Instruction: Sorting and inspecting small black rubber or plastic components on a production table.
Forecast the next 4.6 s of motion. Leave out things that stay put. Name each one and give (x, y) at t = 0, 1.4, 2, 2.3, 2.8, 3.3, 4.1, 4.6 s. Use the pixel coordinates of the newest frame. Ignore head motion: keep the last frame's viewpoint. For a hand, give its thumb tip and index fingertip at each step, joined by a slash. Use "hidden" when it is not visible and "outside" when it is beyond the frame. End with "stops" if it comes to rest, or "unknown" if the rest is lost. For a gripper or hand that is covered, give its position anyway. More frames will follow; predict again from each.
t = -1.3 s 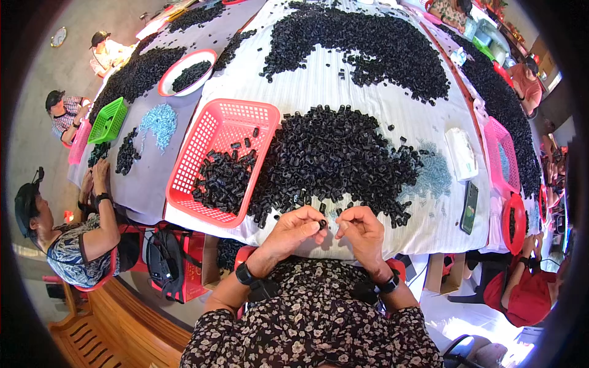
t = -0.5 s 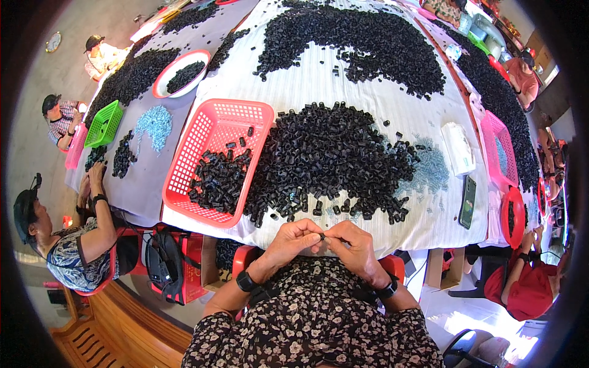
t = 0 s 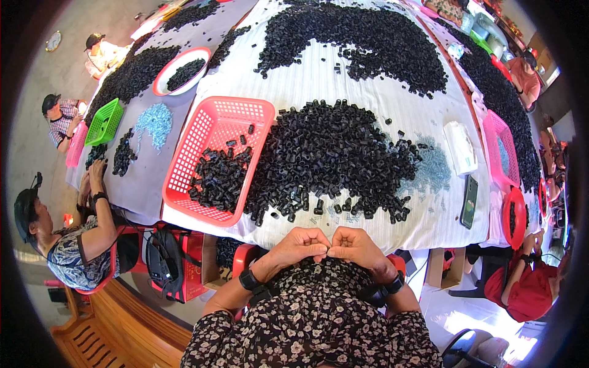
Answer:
small black plastic cap: (328, 250) (324, 236) (324, 224) (324, 222) hidden hidden hidden hidden
left hand: (325, 247)/(329, 248) (320, 234)/(326, 236) (319, 222)/(323, 222) (319, 222)/(323, 222) (325, 226)/(324, 227) (321, 223)/(320, 228) (214, 183)/(212, 171) (283, 211)/(284, 202)
right hand: (330, 250)/(335, 250) (347, 195)/(347, 193) (341, 217)/(335, 211) (330, 223)/(330, 216) (323, 236)/(325, 220) (318, 233)/(321, 223) (351, 210)/(355, 209) (353, 210)/(357, 207)

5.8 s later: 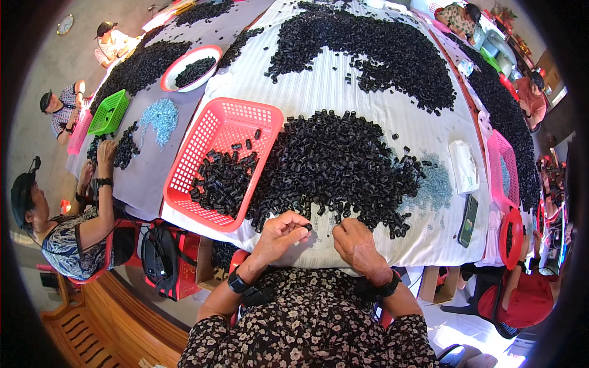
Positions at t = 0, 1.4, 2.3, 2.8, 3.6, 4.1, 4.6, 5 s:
small black plastic cap: (308, 226) (321, 243) (321, 257) (321, 262) (323, 254) (312, 247) stops
left hand: (304, 230)/(307, 224) (321, 247)/(323, 243) (320, 258)/(322, 257) (318, 263)/(321, 262) (319, 253)/(322, 251) (310, 247)/(314, 247) stops
right hand: (339, 236)/(340, 234) (328, 243)/(330, 241) (328, 258)/(329, 255) (325, 261)/(328, 260) (340, 239)/(341, 235) (364, 205)/(362, 198) (362, 227)/(359, 222) (358, 221)/(358, 219)

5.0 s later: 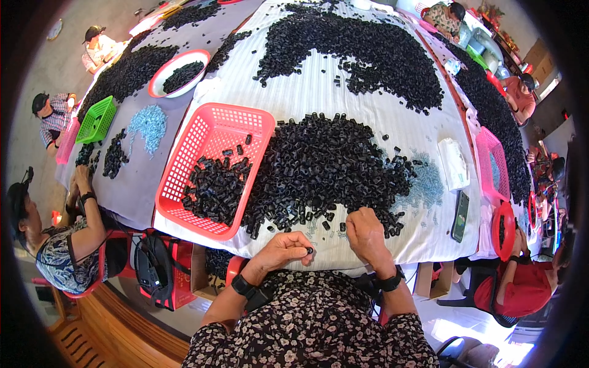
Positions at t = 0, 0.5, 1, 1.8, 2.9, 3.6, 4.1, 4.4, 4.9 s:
right hand: (352, 222)/(352, 220) (364, 217)/(364, 217) (339, 227)/(339, 225) (263, 128)/(265, 131) (351, 225)/(349, 220) (362, 212)/(358, 203) (355, 220)/(352, 215) (357, 214)/(353, 207) (353, 213)/(352, 210)

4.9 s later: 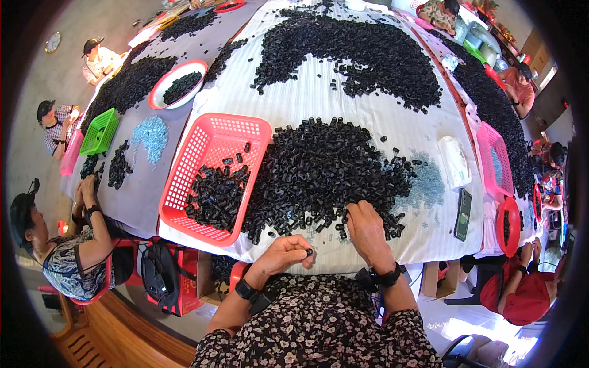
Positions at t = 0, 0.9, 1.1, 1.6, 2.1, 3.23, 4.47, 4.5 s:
small black plastic cap: (309, 252) (310, 253) (311, 252) (311, 245) (319, 243) (322, 244) hidden hidden
left hand: (304, 251)/(310, 251) (304, 251)/(310, 251) (305, 251)/(311, 252) (308, 246)/(311, 245) (316, 244)/(319, 241) (320, 247)/(322, 244) (312, 236)/(311, 238) (313, 236)/(311, 238)
right hand: (353, 215)/(352, 213) (340, 218)/(340, 216) (338, 218)/(339, 216) (338, 219)/(334, 214) (330, 237)/(327, 229) (331, 243)/(326, 235) (314, 244)/(315, 229) (314, 244)/(315, 229)

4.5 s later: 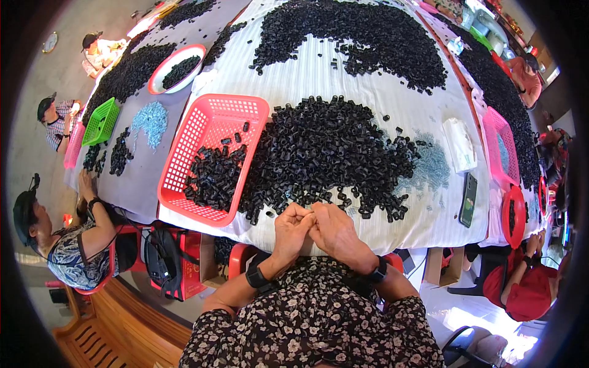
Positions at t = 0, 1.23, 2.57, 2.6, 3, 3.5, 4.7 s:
small black plastic cap: hidden hidden (315, 219) (315, 219) (319, 223) (324, 244) (321, 233)
left hand: (312, 212)/(311, 215) (223, 182)/(219, 174) (310, 221)/(314, 216) (311, 221)/(315, 216) (316, 226)/(318, 219) (321, 244)/(324, 238) (316, 233)/(321, 231)
right hand: (314, 221)/(315, 206) (344, 219)/(350, 212) (335, 222)/(335, 216) (335, 222)/(334, 217) (326, 224)/(327, 219) (329, 244)/(330, 240) (357, 189)/(357, 187)

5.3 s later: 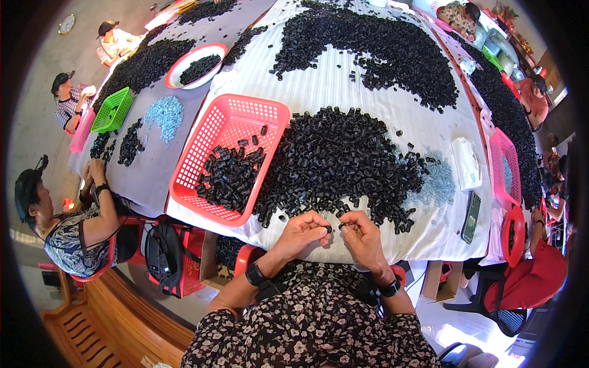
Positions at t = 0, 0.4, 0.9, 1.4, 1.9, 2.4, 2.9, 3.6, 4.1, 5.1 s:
small black plastic cap: (329, 229) (333, 232) hidden hidden hidden (266, 191) hidden hidden hidden hidden
left hand: (325, 230)/(328, 226) (329, 233)/(331, 231) (329, 229)/(325, 230) (324, 227)/(319, 231) (323, 226)/(318, 230) (264, 196)/(261, 193) (271, 195)/(272, 184) (337, 219)/(339, 212) (335, 222)/(338, 212) (335, 230)/(338, 225)
right hand: (344, 229)/(340, 223) (340, 231)/(337, 225) (329, 237)/(332, 227) (321, 235)/(326, 229) (320, 236)/(322, 222) (371, 216)/(371, 215) (372, 212)/(375, 212) (367, 219)/(371, 216) (367, 214)/(367, 213) (348, 227)/(349, 224)

